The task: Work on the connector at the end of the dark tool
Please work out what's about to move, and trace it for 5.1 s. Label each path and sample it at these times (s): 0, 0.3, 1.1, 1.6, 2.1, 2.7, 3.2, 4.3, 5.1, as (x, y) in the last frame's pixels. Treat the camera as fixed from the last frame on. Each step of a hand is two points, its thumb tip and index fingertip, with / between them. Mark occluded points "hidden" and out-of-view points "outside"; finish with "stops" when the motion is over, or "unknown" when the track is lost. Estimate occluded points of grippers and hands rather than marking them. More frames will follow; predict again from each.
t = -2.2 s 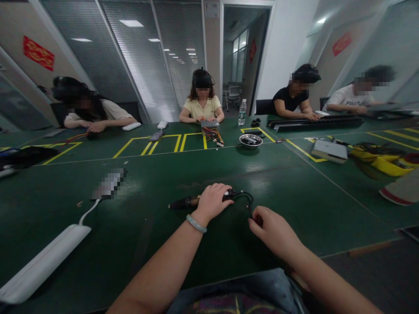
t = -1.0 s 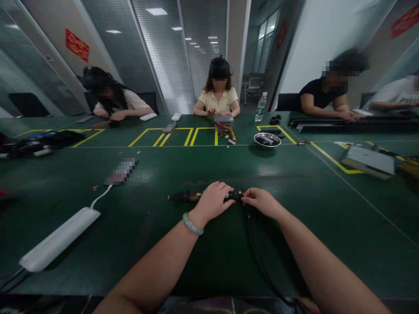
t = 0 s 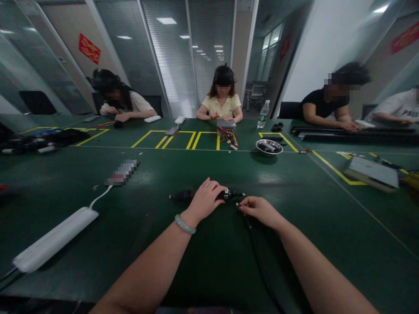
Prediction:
dark electric screwdriver: (202, 195) (201, 197) (201, 201) (198, 202) (196, 202) (196, 202) (196, 202) (198, 205) (199, 207)
black power cable with connector: (257, 260) (257, 259) (259, 262) (259, 261) (259, 259) (255, 257) (255, 259) (261, 271) (261, 270)
left hand: (223, 202)/(227, 190) (228, 201)/(227, 194) (233, 206)/(236, 200) (228, 206)/(231, 203) (230, 205)/(231, 203) (230, 208)/(231, 206) (230, 209)/(230, 207) stops

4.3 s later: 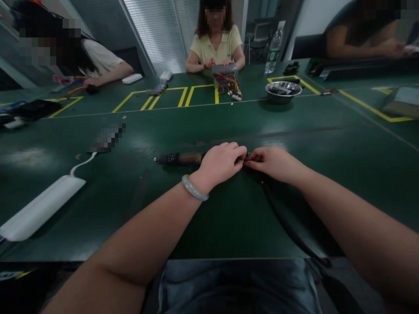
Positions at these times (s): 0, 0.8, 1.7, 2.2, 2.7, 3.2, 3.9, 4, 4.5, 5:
dark electric screwdriver: (197, 159) (199, 161) (199, 159) (197, 160) (196, 159) (194, 163) (192, 174) stops
left hand: (241, 160)/(241, 160) (242, 161)/(242, 159) (242, 160)/(241, 158) (241, 161)/(242, 159) (241, 161)/(242, 160) (242, 167)/(243, 164) (241, 181)/(246, 177) (241, 180)/(247, 175) stops
right hand: (247, 164)/(249, 164) (247, 164)/(248, 162) (248, 162)/(249, 163) (248, 163)/(248, 164) (248, 163)/(248, 165) (249, 166)/(247, 167) (251, 177)/(248, 177) stops

